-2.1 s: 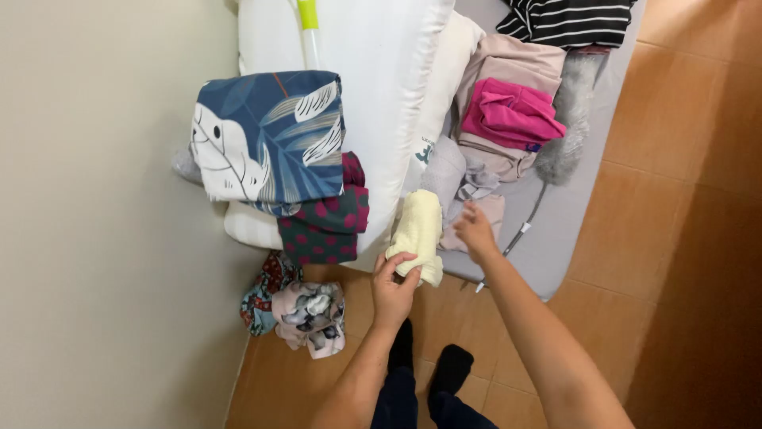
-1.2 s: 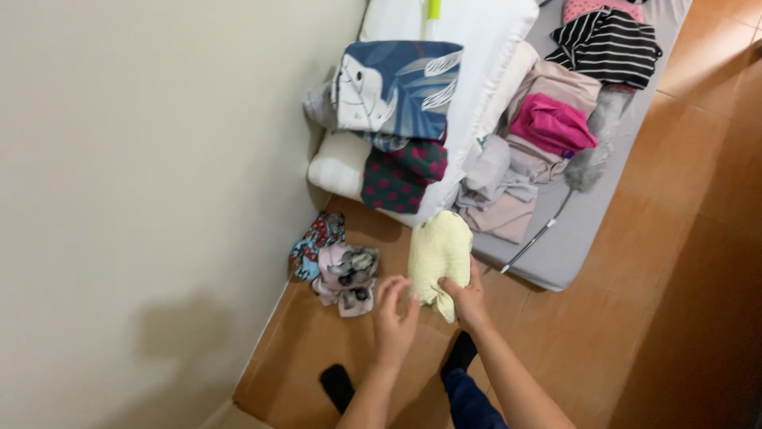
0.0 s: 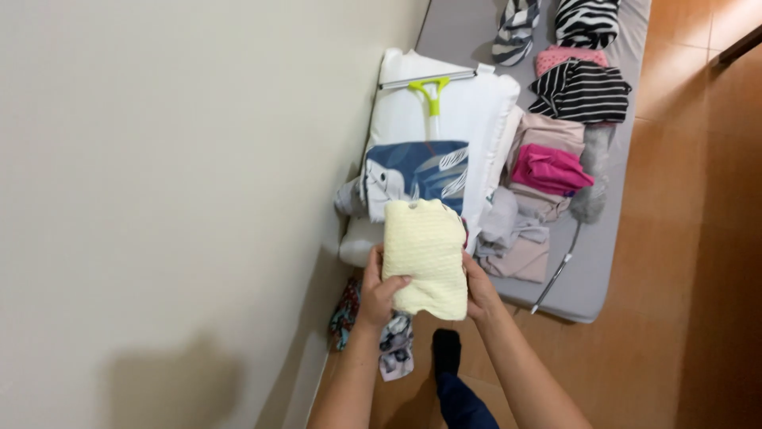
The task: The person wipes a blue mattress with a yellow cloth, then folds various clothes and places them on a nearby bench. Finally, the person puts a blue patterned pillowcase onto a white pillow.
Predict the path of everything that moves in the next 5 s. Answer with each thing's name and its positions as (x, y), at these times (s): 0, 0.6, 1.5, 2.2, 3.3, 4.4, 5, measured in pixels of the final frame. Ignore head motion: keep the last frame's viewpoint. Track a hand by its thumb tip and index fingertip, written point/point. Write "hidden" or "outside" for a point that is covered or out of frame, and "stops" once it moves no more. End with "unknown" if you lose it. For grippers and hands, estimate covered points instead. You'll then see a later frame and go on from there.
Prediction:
pale yellow cloth: (425, 259) (414, 181) (483, 89) stops
light blue garment with orange flowers: (345, 313) (345, 313) (345, 313) (345, 313) (370, 271) (583, 177) (563, 141)
pink garment with gray flowers: (396, 344) (396, 344) (396, 344) (396, 344) (400, 292) (605, 231) (572, 194)
left hand: (405, 278)/(399, 245) (418, 214)/(391, 191) (391, 234)/(390, 222) (363, 287)/(360, 280) (386, 288)/(383, 283) (550, 206)/(546, 205) (553, 180)/(552, 170)
right hand: (465, 246)/(435, 244) (417, 218)/(432, 193) (425, 222)/(434, 198) (398, 293)/(411, 286) (407, 297)/(400, 294) (626, 249)/(623, 234) (603, 186)/(597, 186)

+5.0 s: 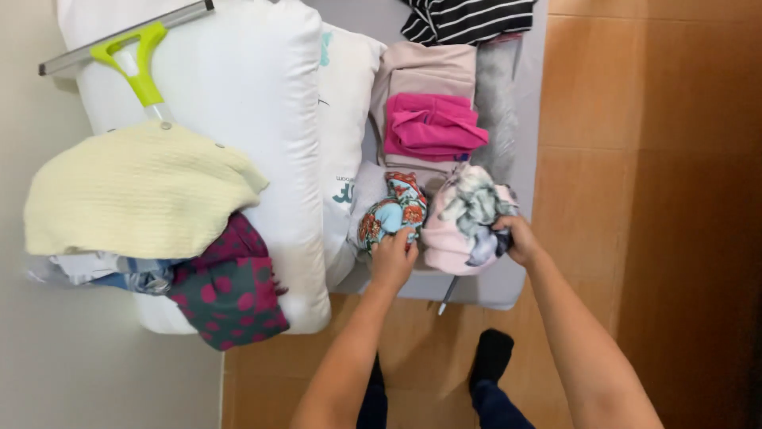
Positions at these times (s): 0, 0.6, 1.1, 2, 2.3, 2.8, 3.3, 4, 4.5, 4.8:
pale yellow cloth: (141, 193) (141, 193) (141, 193) (200, 306) (216, 291) outside outside hidden hidden hidden
light blue garment with orange flowers: (394, 214) (395, 219) (333, 318) stops
pink garment with gray flowers: (469, 219) (456, 193) (408, 365) stops
left hand: (414, 244)/(411, 230) (417, 248)/(391, 233) (413, 274)/(408, 256) (178, 327)/(154, 313) (192, 299)/(199, 282) outside/(260, 420) outside outside outside outside
right hand: (497, 226)/(491, 222) (450, 244)/(451, 210) (424, 275)/(416, 249) (266, 323)/(274, 297) (283, 329)/(283, 314) (333, 419)/(312, 366) outside outside outside outside

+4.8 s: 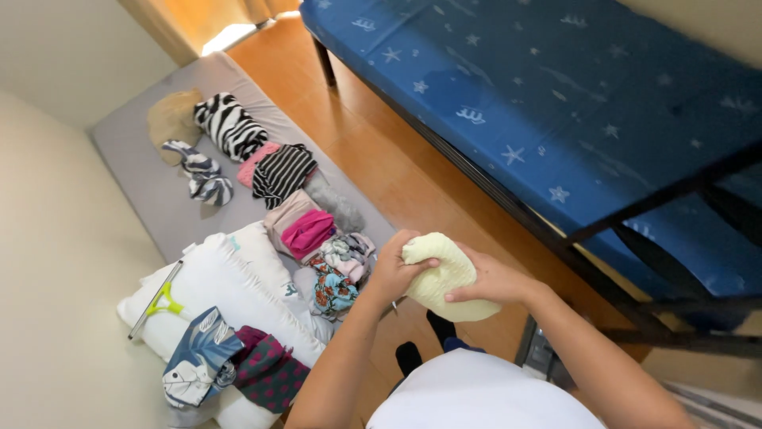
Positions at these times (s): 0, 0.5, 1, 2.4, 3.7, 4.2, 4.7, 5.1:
pale yellow cloth: (449, 276) (447, 246) (454, 211) (451, 228) (423, 101) (370, 78) (419, 95) (382, 56)
left hand: (438, 263)/(427, 244) (419, 238)/(402, 220) (472, 244)/(440, 199) (446, 220)/(440, 197) (428, 104)/(420, 73) (383, 72)/(369, 52) (403, 81)/(401, 65) (389, 45)/(376, 29)
right hand: (447, 298)/(438, 243) (447, 250)/(448, 226) (461, 220)/(465, 199) (460, 229)/(463, 217) (439, 122)/(446, 111) (435, 97)/(432, 83) (432, 90)/(450, 80) (411, 79)/(419, 73)

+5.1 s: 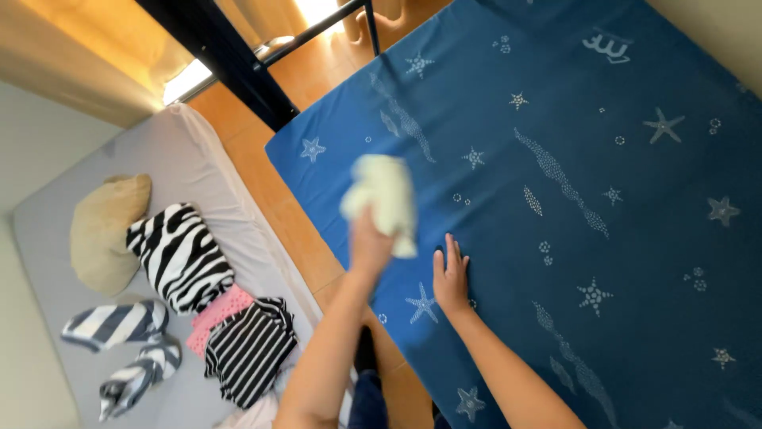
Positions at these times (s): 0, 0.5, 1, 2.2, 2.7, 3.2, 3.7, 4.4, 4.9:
pale yellow cloth: (383, 200) (331, 147) (345, 144) (390, 79) (386, 80) (456, 139) (430, 67) (431, 74) (565, 208)
left hand: (399, 228)/(375, 201) (323, 164)/(306, 146) (351, 180)/(334, 144) (381, 125)/(380, 80) (369, 107)/(363, 77) (416, 161)/(442, 137) (420, 119)/(433, 80) (432, 112)/(429, 80) (533, 210)/(546, 177)
right hand: (435, 257)/(445, 238) (397, 215)/(409, 199) (417, 187)/(421, 179) (451, 167)/(461, 161) (453, 164)/(465, 158) (479, 160)/(490, 153) (485, 170)/(505, 167) (456, 220)/(474, 213) (450, 211)/(476, 198)

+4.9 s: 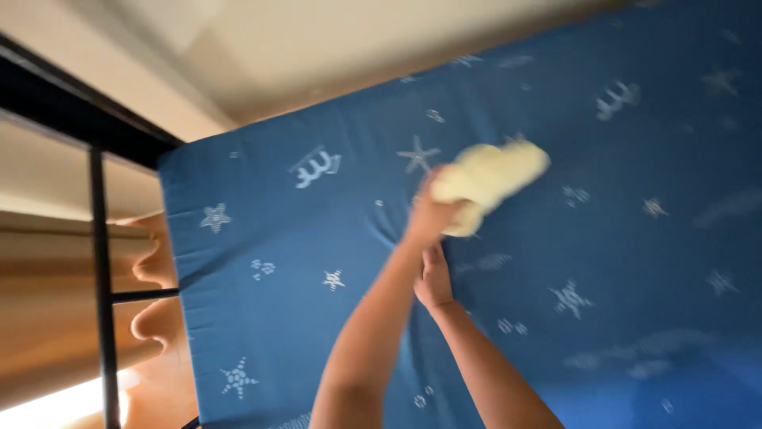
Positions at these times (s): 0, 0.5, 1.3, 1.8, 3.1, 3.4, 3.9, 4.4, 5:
pale yellow cloth: (488, 181) (551, 162) (633, 90) (735, 270) outside outside outside outside outside
left hand: (467, 204)/(452, 169) (532, 205)/(550, 175) (624, 129)/(636, 98) (690, 267)/(696, 235) outside outside (748, 376)/(758, 334) outside outside
right hand: (407, 262)/(416, 233) (589, 309)/(604, 297) (661, 309)/(671, 301) (673, 337)/(692, 333) outside outside outside outside outside

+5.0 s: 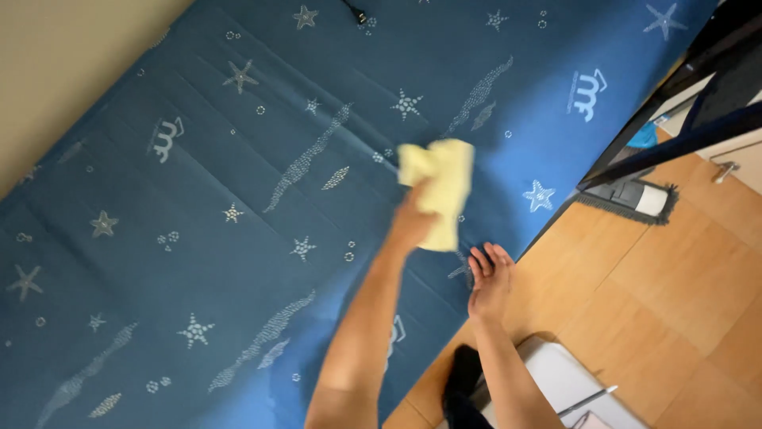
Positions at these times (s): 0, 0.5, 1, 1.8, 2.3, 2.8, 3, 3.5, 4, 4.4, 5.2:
pale yellow cloth: (438, 188) (339, 207) (164, 188) (104, 136) (107, 86) (159, 110) (145, 111) (179, 167) (242, 198) (198, 108) (290, 78)
black power cord: (352, 8) (352, 8) (352, 8) (352, 8) (352, 8) (352, 8) (352, 8) (93, 18) (63, 25) stops
left hand: (436, 216)/(426, 177) (338, 238)/(321, 210) (181, 205)/(147, 192) (125, 153)/(92, 136) (110, 118)/(95, 93) (143, 137)/(136, 98) (131, 142)/(132, 105) (157, 191)/(170, 154) (229, 223)/(229, 189) (206, 133)/(183, 100) (281, 107)/(279, 63)
right hand: (502, 257)/(495, 248) (422, 239)/(420, 231) (276, 211)/(273, 201) (277, 143)/(260, 147) (268, 171)/(251, 174) (205, 188)/(184, 195) (229, 132)/(238, 123) (225, 118)/(234, 113) (268, 125)/(267, 124) (375, 167)/(360, 154) (376, 160)/(370, 138)

